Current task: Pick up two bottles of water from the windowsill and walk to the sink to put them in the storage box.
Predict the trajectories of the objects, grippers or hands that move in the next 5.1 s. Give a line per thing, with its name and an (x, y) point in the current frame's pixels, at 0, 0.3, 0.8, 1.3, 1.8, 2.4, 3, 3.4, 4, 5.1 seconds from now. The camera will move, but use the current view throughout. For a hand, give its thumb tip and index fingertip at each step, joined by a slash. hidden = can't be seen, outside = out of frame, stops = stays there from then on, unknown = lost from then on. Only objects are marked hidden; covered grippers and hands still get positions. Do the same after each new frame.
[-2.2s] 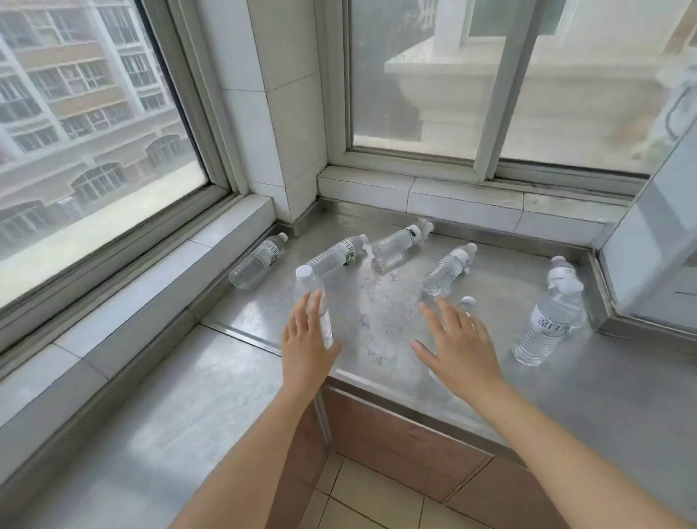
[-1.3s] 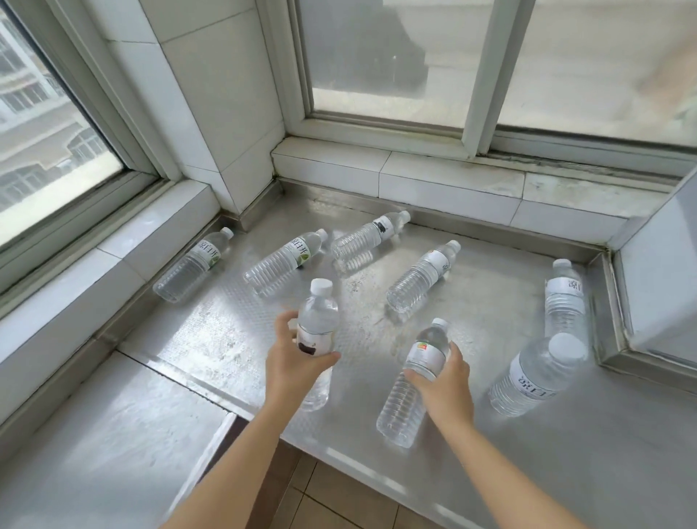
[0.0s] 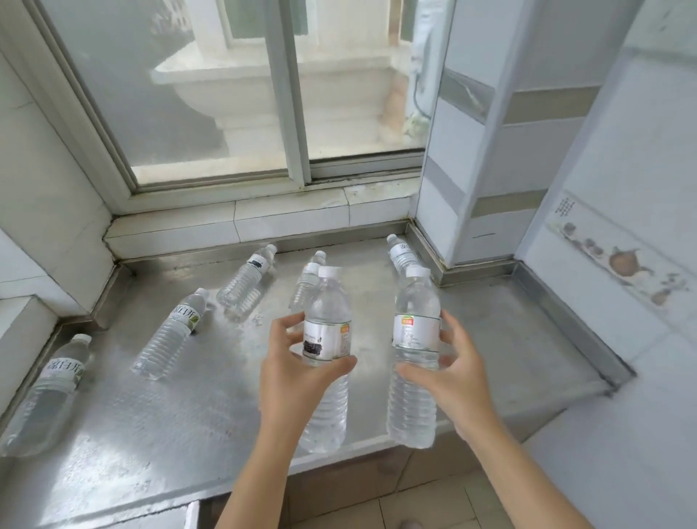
water bottle with black-picture label: (326, 358) (410, 384) outside hidden hidden hidden hidden hidden hidden hidden
water bottle with orange-logo label: (414, 356) (505, 413) outside hidden hidden hidden hidden hidden hidden hidden
left hand: (358, 364)/(309, 319) (443, 401)/(400, 331) outside unknown
right hand: (395, 369)/(434, 307) (482, 427)/(549, 360) outside unknown

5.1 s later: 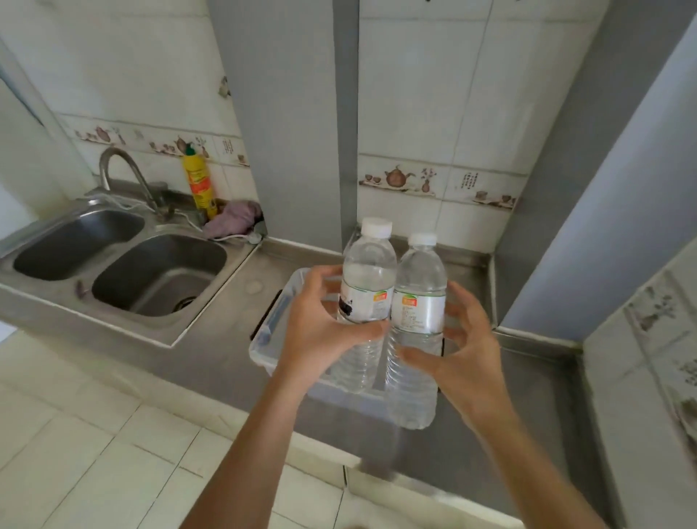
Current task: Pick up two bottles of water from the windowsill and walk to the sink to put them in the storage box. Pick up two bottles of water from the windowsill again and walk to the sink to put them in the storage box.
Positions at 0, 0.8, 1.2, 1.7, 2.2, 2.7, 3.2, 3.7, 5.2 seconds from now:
water bottle with black-picture label: (365, 305) (378, 286) (380, 295) (376, 293) (375, 292) (375, 292) hidden hidden hidden
water bottle with orange-logo label: (416, 329) (413, 293) (416, 303) (411, 302) (404, 295) (404, 295) hidden hidden hidden
left hand: (390, 331)/(350, 273) (389, 297)/(368, 264) (392, 309)/(370, 274) (395, 299)/(369, 271) (468, 320)/(471, 292) outside unknown
right hand: (394, 354)/(438, 283) (392, 292)/(423, 256) (394, 299)/(425, 274) (406, 302)/(427, 279) (490, 344)/(518, 326) outside unknown

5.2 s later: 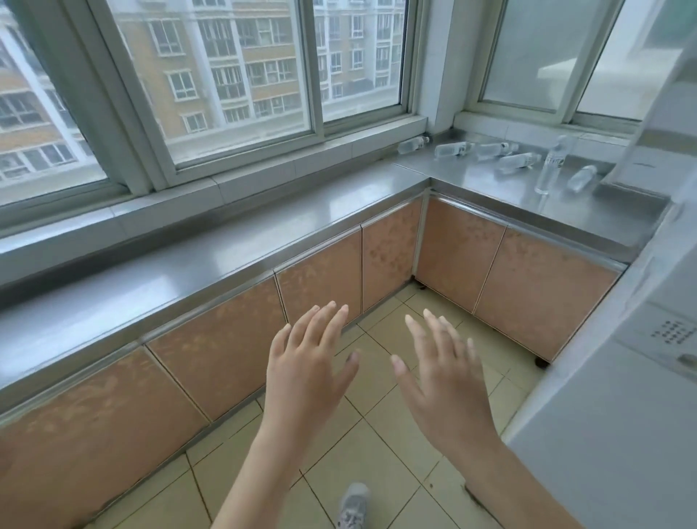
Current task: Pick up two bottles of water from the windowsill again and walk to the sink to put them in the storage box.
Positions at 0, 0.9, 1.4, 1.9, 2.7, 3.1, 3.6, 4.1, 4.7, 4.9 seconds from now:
water bottle with black-picture label: (495, 149) (495, 149) (495, 149) (495, 149) (495, 149) (500, 148) (500, 152) (496, 144) (498, 115) (497, 109)
water bottle with orange-logo label: (518, 163) (518, 163) (518, 163) (518, 163) (518, 163) (518, 163) (517, 164) (512, 158) (519, 125) (519, 118)
left hand: (354, 351)/(341, 311) (432, 173)/(426, 162) (460, 150)/(456, 138) (474, 133)/(471, 131) (496, 144)/(495, 136) (497, 149)/(498, 142) (500, 151)/(502, 145) (499, 144)/(498, 137) (506, 115)/(500, 106) (506, 108)/(499, 98)
right hand: (398, 357)/(410, 324) (446, 173)/(455, 168) (474, 144)/(480, 143) (484, 131)/(491, 131) (504, 146)/(513, 145) (512, 155)/(527, 153) (511, 152)/(535, 156) (507, 149)/(529, 149) (512, 120)/(535, 110) (511, 112)/(535, 101)

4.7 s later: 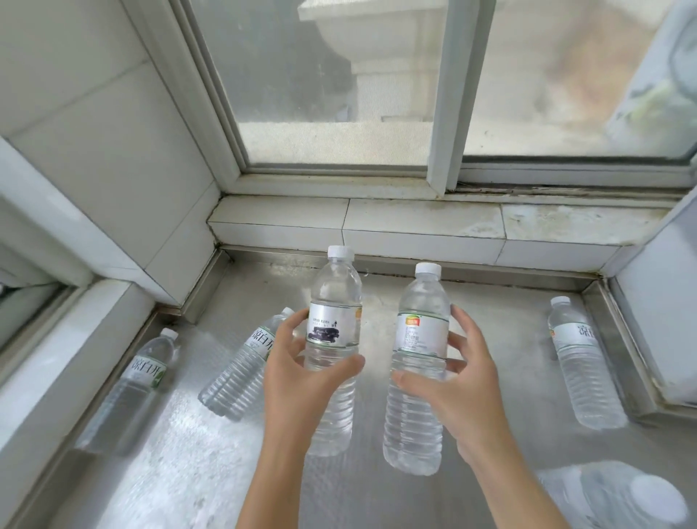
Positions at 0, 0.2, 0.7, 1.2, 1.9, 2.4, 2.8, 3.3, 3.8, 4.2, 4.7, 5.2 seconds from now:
water bottle with black-picture label: (332, 349) (325, 384) (319, 468) outside hidden hidden hidden hidden hidden hidden hidden hidden
water bottle with orange-logo label: (418, 368) (427, 398) outside outside hidden hidden hidden hidden hidden hidden hidden hidden
left hand: (365, 366)/(320, 310) (367, 404)/(307, 333) (379, 520)/(295, 409) outside unknown
right hand: (393, 379)/(445, 304) (398, 422)/(453, 316) outside/(540, 426) unknown

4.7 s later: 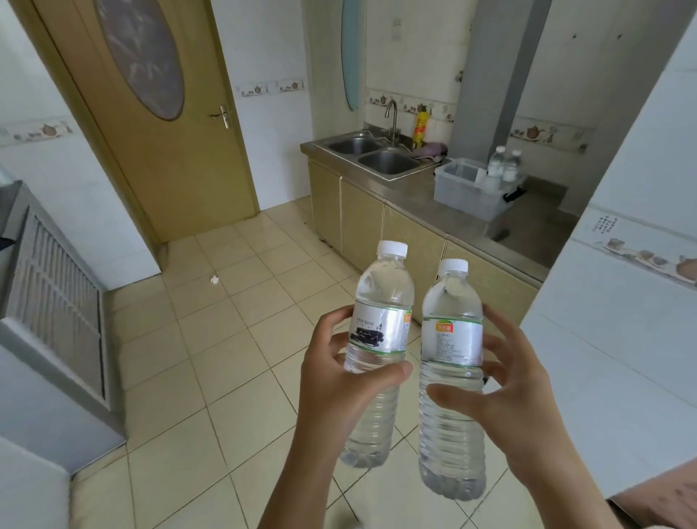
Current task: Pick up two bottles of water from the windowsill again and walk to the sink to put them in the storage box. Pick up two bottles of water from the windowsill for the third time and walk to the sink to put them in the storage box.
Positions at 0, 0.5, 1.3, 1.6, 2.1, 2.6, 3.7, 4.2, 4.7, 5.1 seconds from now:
water bottle with black-picture label: (377, 354) (388, 207) (441, 141) (452, 126) (486, 119) (492, 147) (493, 138) (488, 130) (488, 130) hidden
water bottle with orange-logo label: (452, 377) (429, 220) (471, 155) (475, 138) (501, 125) (509, 149) (505, 153) (500, 148) (495, 142) hidden
left hand: (409, 372)/(366, 312) (406, 228)/(382, 200) (450, 160)/(434, 145) (461, 148)/(450, 132) (492, 143)/(486, 127) (494, 172)/(488, 155) (501, 152)/(499, 145) (494, 155)/(503, 145) (514, 175)/(534, 169) (528, 219)/(563, 213)
right hand: (428, 400)/(474, 305) (416, 243)/(450, 190) (461, 173)/(484, 142) (466, 155)/(493, 131) (492, 140)/(519, 123) (495, 164)/(515, 153) (506, 162)/(516, 161) (498, 153)/(515, 158) (512, 177)/(538, 179) (521, 211)/(551, 228)

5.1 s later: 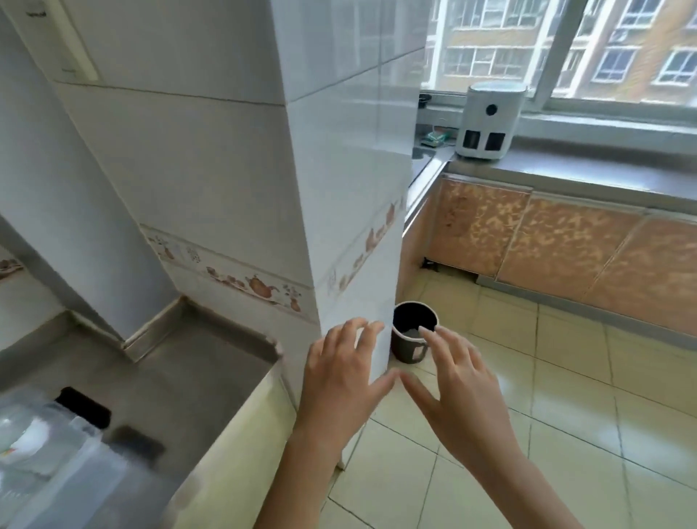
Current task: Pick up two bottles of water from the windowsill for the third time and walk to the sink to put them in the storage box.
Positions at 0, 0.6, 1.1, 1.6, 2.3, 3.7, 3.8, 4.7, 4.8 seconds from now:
left hand: (402, 363)/(381, 315) (683, 373)/(647, 334) outside outside outside outside outside outside outside
right hand: (403, 371)/(421, 332) outside outside outside outside outside outside outside outside

